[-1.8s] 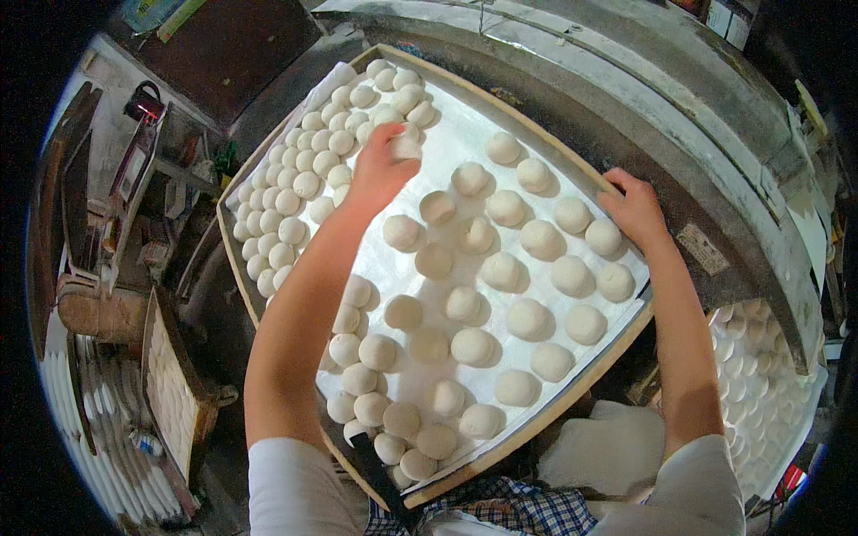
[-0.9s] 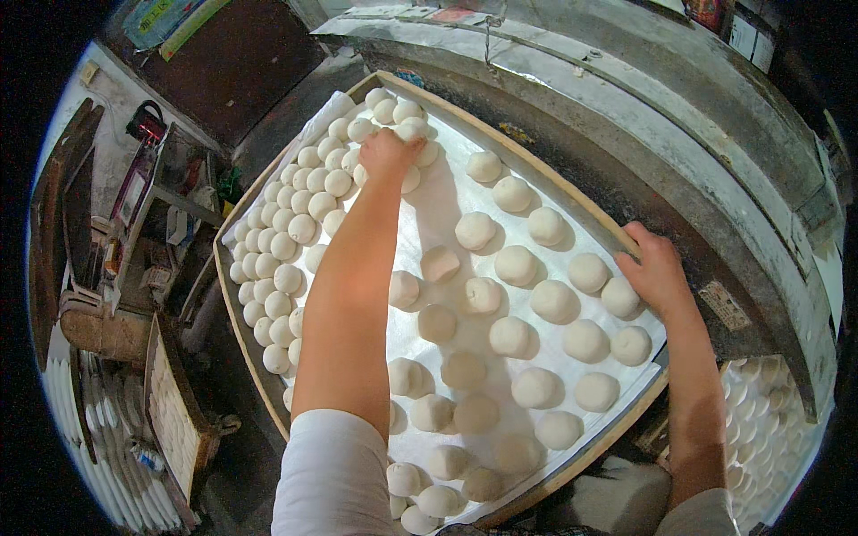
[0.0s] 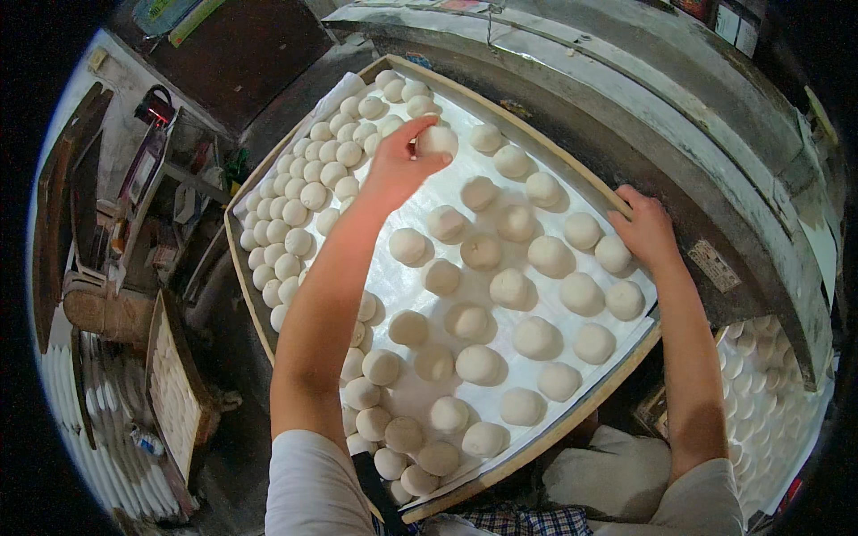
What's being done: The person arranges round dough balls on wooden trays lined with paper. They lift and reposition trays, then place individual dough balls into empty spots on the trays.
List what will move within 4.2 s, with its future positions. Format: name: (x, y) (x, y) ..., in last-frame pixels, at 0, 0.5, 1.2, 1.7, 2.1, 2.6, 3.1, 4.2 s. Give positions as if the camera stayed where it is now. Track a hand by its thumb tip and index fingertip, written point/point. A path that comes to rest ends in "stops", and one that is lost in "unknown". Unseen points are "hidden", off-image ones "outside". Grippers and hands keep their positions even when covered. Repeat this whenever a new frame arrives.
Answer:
white dough ball: (437, 141) (455, 163) stops
white dough ball: hidden (431, 124) (388, 151) (393, 179) (414, 194) (424, 195) stops
left hand: (442, 163)/(441, 121) (434, 142)/(438, 130) (391, 168)/(393, 126) (407, 194)/(397, 154) (409, 190)/(410, 172) (430, 178)/(418, 166) (385, 170)/(372, 146) (345, 144)/(368, 131)

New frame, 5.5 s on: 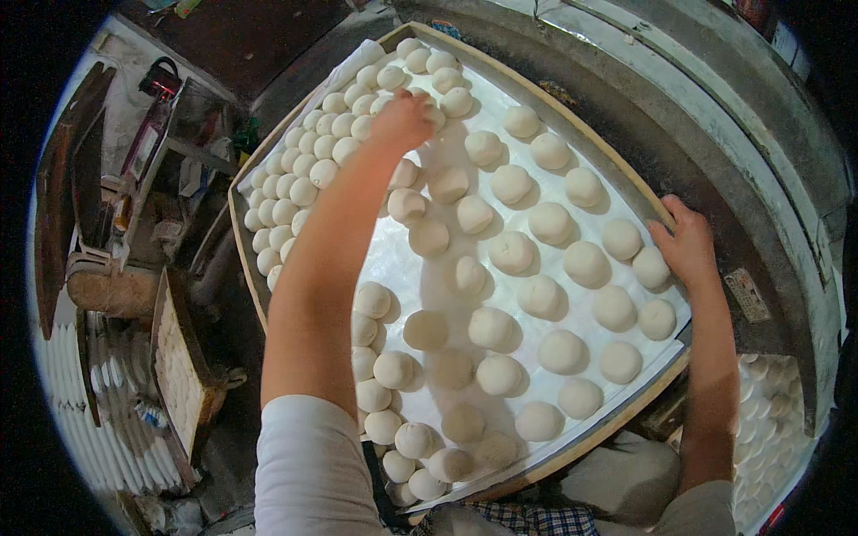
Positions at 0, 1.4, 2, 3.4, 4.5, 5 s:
white dough ball: (432, 118) (459, 65) (502, 99) (492, 101) stops
white dough ball: hidden hidden (448, 80) (466, 77) stops
white dough ball: hidden hidden hidden hidden (437, 80) (454, 107)
left hand: (429, 124)/(423, 102) (444, 66)/(471, 65) (501, 110)/(495, 90) (471, 88)/(465, 71) (432, 87)/(446, 52) (455, 125)/(451, 95)

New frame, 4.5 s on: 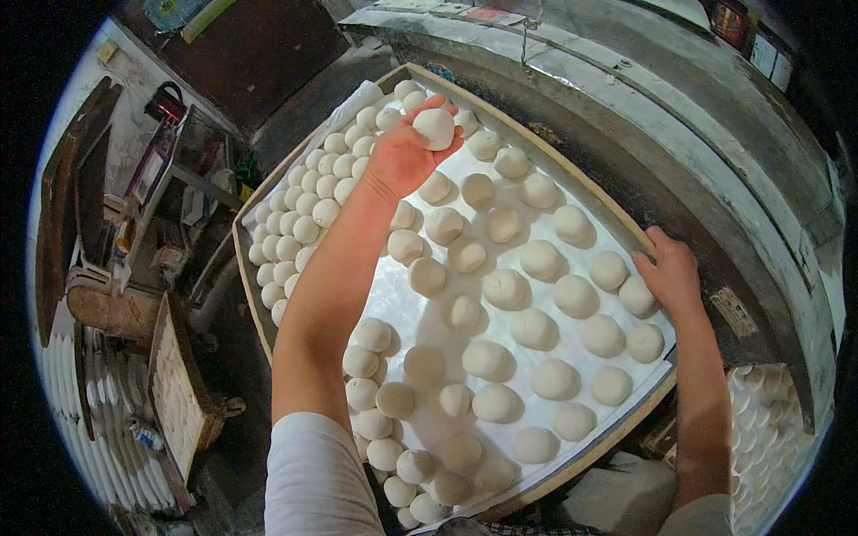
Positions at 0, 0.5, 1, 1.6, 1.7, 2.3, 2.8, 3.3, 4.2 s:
white dough ball: (433, 129) (449, 151) stops
white dough ball: hidden hidden (391, 120) (405, 119) (415, 112) (429, 132) stops
left hand: (428, 136)/(441, 100) (449, 168)/(446, 138) (415, 155)/(416, 132) (412, 117)/(404, 106) (422, 122)/(409, 105) (395, 147)/(385, 122) (411, 139)/(404, 125) (367, 175)/(363, 152) (370, 169)/(379, 134)

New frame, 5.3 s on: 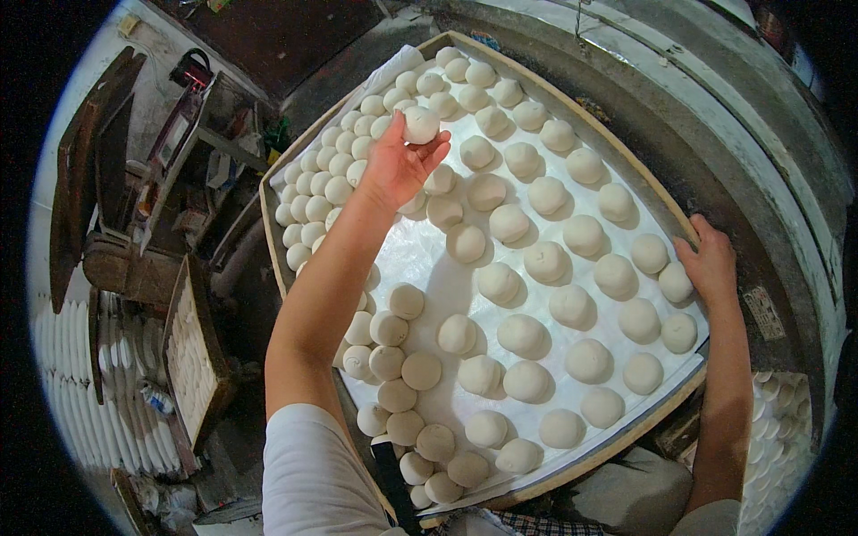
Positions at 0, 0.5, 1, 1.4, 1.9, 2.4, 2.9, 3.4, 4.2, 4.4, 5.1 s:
white dough ball: (420, 125) (429, 133) (435, 137) (430, 133) (448, 130) stops
white dough ball: hidden hidden hidden hidden hidden (408, 196) (365, 231) (371, 246) (416, 248) stops
white dough ball: hidden hidden hidden hidden hidden hidden hidden hidden (378, 207) (375, 203) (403, 173)
left hand: (397, 114)/(428, 117) (433, 135)/(434, 118) (449, 154)/(433, 118) (424, 136)/(428, 113) (455, 130)/(458, 109) (400, 207)/(409, 176) (358, 250)/(374, 194) (354, 236)/(383, 213) (378, 215)/(391, 191) (384, 217)/(381, 185) (418, 168)/(404, 153)
right hand: (679, 241)/(692, 228) (680, 242)/(691, 223) (681, 241)/(692, 221) (682, 241)/(693, 222) (682, 239)/(692, 219) (680, 238)/(692, 217) (679, 234)/(692, 208) (681, 233)/(695, 207) (679, 235)/(694, 210) (681, 234)/(697, 209) (680, 238)/(694, 220)

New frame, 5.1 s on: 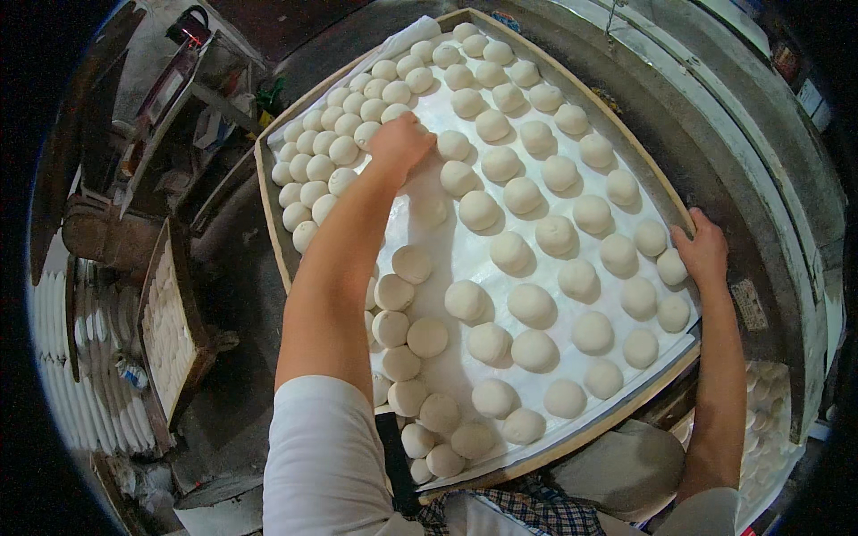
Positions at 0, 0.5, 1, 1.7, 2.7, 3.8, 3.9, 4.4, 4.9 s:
white dough ball: (418, 137) (406, 118) (411, 140) (407, 149) stops
white dough ball: hidden hidden hidden hidden hidden (337, 240) (339, 249) (339, 256) (409, 234)
left hand: (430, 135)/(416, 119) (390, 117)/(405, 100) (421, 145)/(415, 129) (364, 226)/(363, 189) (419, 268)/(419, 234) (329, 259)/(335, 220) (325, 271)/(338, 224) (313, 257)/(353, 236) (418, 253)/(410, 224)
right hand: (678, 229)/(691, 215) (676, 228)/(690, 215) (677, 227)/(692, 209) (677, 223)/(693, 199) stops

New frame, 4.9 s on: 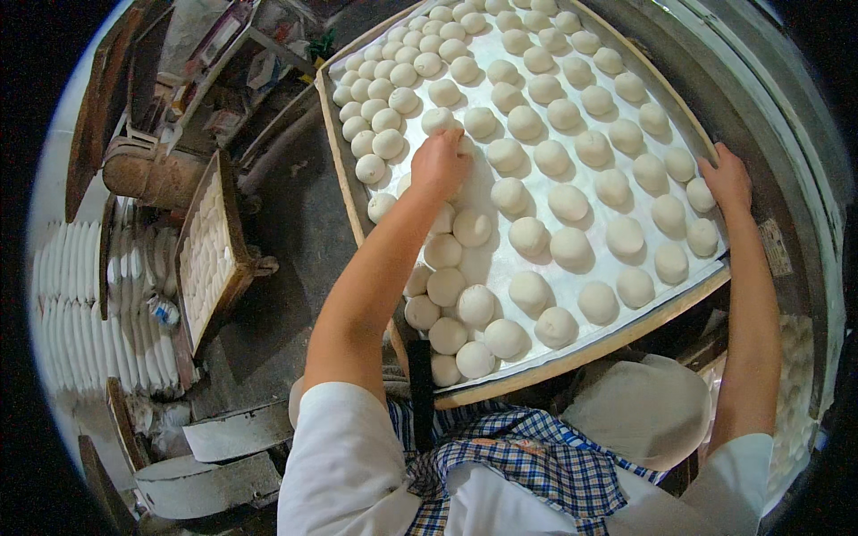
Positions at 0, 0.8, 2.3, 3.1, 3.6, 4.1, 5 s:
white dough ball: (461, 147) (471, 179) stops
white dough ball: hidden (411, 187) (413, 160) (413, 149) (419, 162) stops
left hand: (469, 160)/(463, 136) (477, 192)/(476, 170) (412, 176)/(414, 147) (424, 158)/(420, 140) (366, 161)/(357, 158) (377, 174)/(377, 154) (381, 213)/(391, 187)

